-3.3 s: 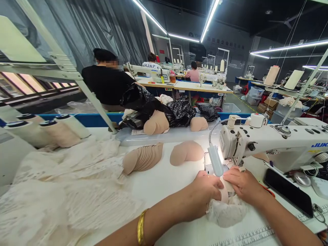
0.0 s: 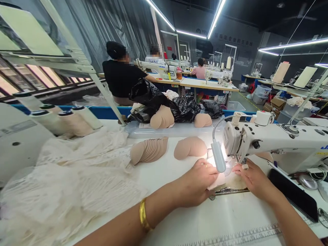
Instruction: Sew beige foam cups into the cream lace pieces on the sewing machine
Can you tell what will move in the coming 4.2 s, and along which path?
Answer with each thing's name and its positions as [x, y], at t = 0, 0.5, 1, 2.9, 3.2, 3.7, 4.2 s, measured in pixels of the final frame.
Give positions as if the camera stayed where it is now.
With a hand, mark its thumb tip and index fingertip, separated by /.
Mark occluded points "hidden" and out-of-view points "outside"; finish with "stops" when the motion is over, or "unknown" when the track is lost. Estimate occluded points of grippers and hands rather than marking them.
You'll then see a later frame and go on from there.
cream lace piece with beige foam cup: [224, 178] [228, 179] [225, 176] [224, 176] [224, 175] [220, 170] [214, 157]
right hand: [238, 170]/[234, 176] [239, 169]/[233, 177] [230, 178]/[226, 170] [238, 168]/[235, 167] [238, 169]/[235, 169] [232, 183]/[229, 189] [231, 176]/[225, 177]

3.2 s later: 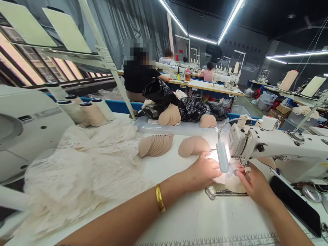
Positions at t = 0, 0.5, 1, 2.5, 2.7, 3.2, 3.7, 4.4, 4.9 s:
cream lace piece with beige foam cup: [225, 176] [222, 171] [217, 158] [214, 154] stops
cream lace piece: hidden hidden hidden [179, 228] [183, 243] outside [187, 241] [183, 222] [182, 227]
left hand: [214, 176]/[219, 178] [219, 194]/[218, 192] [220, 175]/[217, 179] [161, 236]/[181, 220] [168, 210]/[172, 184] [190, 221]/[188, 219] [189, 209]/[183, 215] unknown
right hand: [240, 172]/[237, 172] [232, 186]/[230, 191] [232, 179]/[226, 179] [178, 218]/[179, 201] [191, 222]/[191, 216] [201, 231]/[203, 217] [200, 203]/[201, 210] [203, 198]/[201, 201] [202, 193]/[204, 202]

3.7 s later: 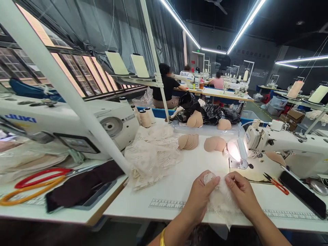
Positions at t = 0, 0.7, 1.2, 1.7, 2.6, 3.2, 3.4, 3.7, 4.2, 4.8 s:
cream lace piece: [220, 198] [214, 192] [214, 195] [218, 198] [224, 168] [221, 166] [223, 167] [223, 166] [220, 166] [222, 160]
beige foam cup: hidden [189, 143] [190, 142] [220, 183] [226, 159] [236, 171] [238, 171] [237, 171] [238, 171] [239, 168]
right hand: [227, 178]/[226, 185] [227, 177]/[224, 181] [226, 174]/[226, 182] [234, 170]/[228, 177] [242, 168]/[235, 164] [247, 174]/[238, 176] [247, 175]/[238, 176] [247, 175]/[238, 177] [247, 175]/[238, 175] [246, 170]/[240, 170]

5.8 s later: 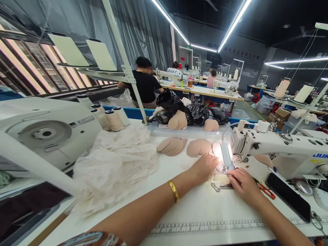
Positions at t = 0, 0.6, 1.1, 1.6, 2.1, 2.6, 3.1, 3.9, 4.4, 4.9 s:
cream lace piece: [218, 168] [207, 211] [212, 217] [215, 212] [220, 206] [219, 218] [219, 209] [223, 204] [224, 192] [223, 183]
beige foam cup: [219, 167] [211, 212] [214, 218] [218, 212] [223, 207] [226, 197] [224, 190] [225, 184] [225, 177] [224, 175]
left hand: [211, 168]/[218, 168] [204, 196]/[205, 186] [206, 192]/[210, 191] [211, 191]/[216, 190] [220, 189]/[222, 190] [209, 206]/[218, 221] [204, 189]/[219, 201] [209, 188]/[219, 197] unknown
right hand: [230, 177]/[225, 176] [220, 219]/[222, 196] [224, 216]/[231, 191] [224, 213]/[231, 187] [223, 213]/[234, 186] [228, 182]/[227, 190] [234, 177]/[228, 182] [236, 175]/[228, 177] [236, 176]/[228, 178] [235, 184]/[228, 190]

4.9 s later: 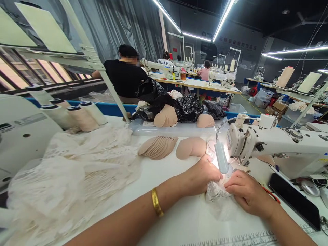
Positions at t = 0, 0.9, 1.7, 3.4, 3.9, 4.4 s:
cream lace piece: [220, 189] [226, 183] [221, 184] [227, 180] stops
left hand: [212, 181]/[215, 187] [219, 174]/[217, 180] [211, 196]/[216, 194] [213, 179]/[215, 186] [214, 182]/[216, 187] [212, 179]/[214, 186]
right hand: [234, 189]/[226, 198] [240, 175]/[233, 174] [231, 185]/[223, 181] [239, 180]/[227, 176] [239, 181]/[226, 179] [238, 180]/[225, 177]

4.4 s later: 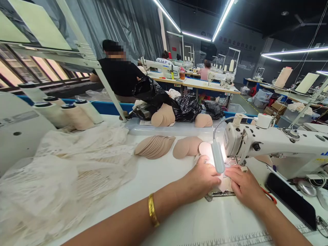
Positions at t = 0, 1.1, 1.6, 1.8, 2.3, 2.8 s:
cream lace piece: [224, 180] [226, 180] [223, 174] [222, 173] [210, 150] [204, 130]
beige foam cup: [224, 182] [226, 181] [224, 177] [223, 176] [211, 153] [205, 134]
left hand: [209, 179]/[211, 186] [208, 181]/[213, 186] [216, 188]/[216, 193] [216, 184]/[212, 190] [216, 169]/[215, 175] [202, 124]/[202, 128]
right hand: [236, 180]/[223, 177] [237, 172]/[232, 170] [235, 186]/[229, 192] [234, 183]/[226, 186] [232, 179]/[225, 181] [232, 178]/[226, 179]

